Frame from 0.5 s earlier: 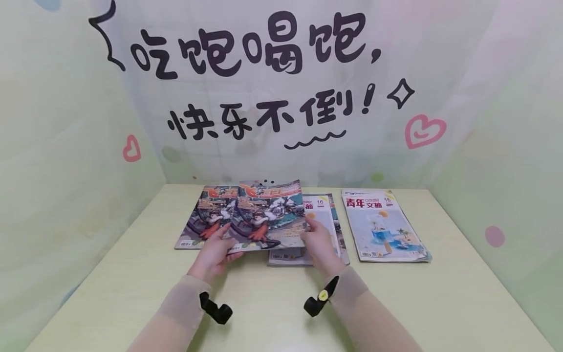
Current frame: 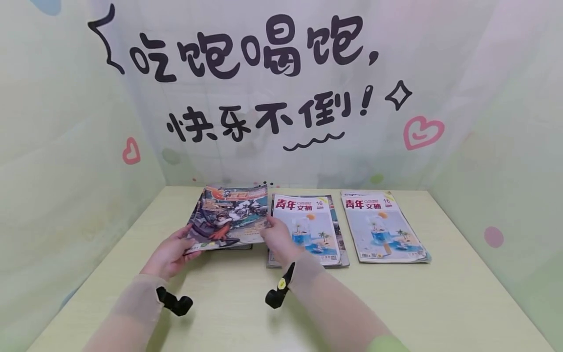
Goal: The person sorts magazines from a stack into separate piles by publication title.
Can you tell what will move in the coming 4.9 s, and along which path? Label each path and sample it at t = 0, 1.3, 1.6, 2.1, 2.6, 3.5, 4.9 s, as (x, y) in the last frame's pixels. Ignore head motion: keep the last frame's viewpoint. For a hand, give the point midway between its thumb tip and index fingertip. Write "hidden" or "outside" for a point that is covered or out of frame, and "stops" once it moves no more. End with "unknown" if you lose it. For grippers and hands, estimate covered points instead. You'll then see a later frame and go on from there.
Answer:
robot comic cover magazine: (230, 218) (221, 228) stops
left hand: (186, 232) (177, 238) (201, 230) (243, 229) (268, 232) stops
right hand: (255, 223) (239, 242) (239, 238) (278, 228) (313, 227) (321, 237) (323, 237)

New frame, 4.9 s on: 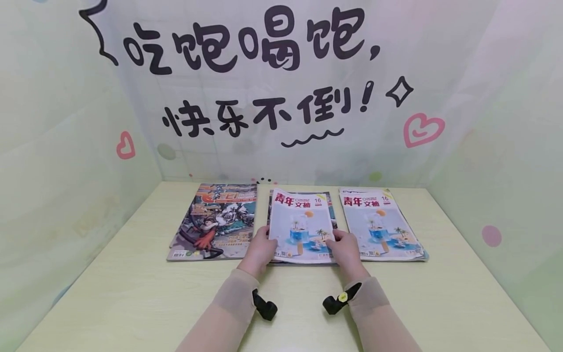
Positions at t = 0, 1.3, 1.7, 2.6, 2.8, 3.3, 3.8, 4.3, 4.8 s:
white magazine with red title: (301, 226) (299, 222) (298, 223) (312, 220) (328, 220) (369, 221) (380, 228) stops
left hand: (263, 232) (261, 230) (259, 229) (273, 230) (291, 229) (337, 234) (349, 248) (328, 239) (267, 224)
right hand: (320, 234) (319, 229) (319, 231) (335, 229) (351, 230) (392, 233) (407, 240) (399, 231) (340, 224)

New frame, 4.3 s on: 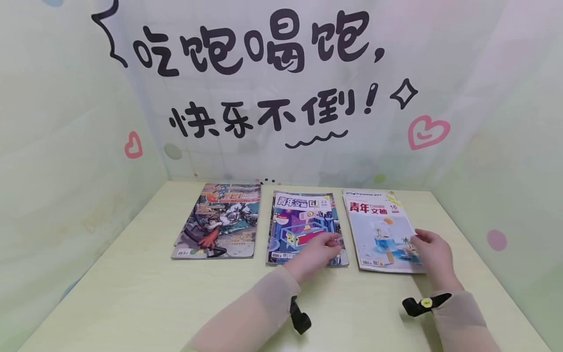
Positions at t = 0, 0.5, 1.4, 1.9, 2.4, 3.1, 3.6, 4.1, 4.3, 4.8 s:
left hand: (331, 240) (270, 224) (267, 233) stops
right hand: (402, 233) (342, 225) (322, 236) (322, 236) (321, 236) (323, 234) stops

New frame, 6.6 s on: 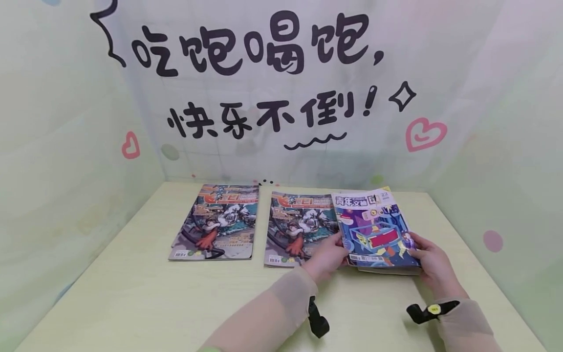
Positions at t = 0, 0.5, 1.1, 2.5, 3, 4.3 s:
purple cartoon cover magazine: (374, 228) (387, 240) (390, 243) stops
left hand: (340, 240) (358, 259) (357, 260) (268, 225) (264, 229) (264, 231)
right hand: (398, 240) (415, 251) (414, 248) (321, 231) (324, 232) (325, 233)

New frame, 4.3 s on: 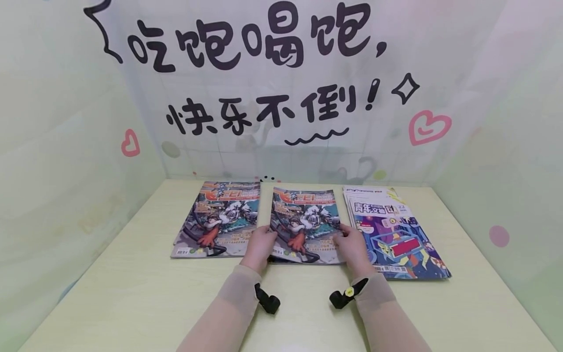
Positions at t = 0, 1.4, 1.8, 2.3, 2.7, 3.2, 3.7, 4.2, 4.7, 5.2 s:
robot comic cover magazine: (305, 225) (305, 223) (305, 224) (305, 224) (306, 224) (306, 223) (304, 218) (292, 215) (247, 215) (221, 228)
left hand: (265, 227) (265, 228) (265, 228) (265, 228) (265, 226) (264, 229) (261, 227) (245, 224) (201, 225) (173, 235)
right hand: (327, 229) (331, 227) (330, 229) (330, 229) (329, 230) (330, 230) (331, 226) (316, 223) (273, 221) (242, 232)

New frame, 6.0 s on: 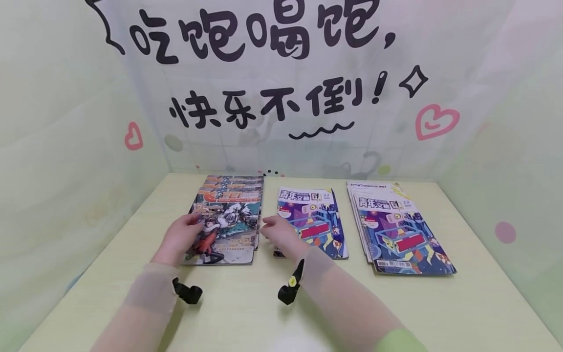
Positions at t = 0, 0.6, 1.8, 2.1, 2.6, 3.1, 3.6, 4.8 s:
left hand: (195, 218) (265, 217) (273, 223) (274, 224) (272, 227) (271, 227) (271, 223) (276, 227)
right hand: (253, 224) (298, 218) (322, 225) stops

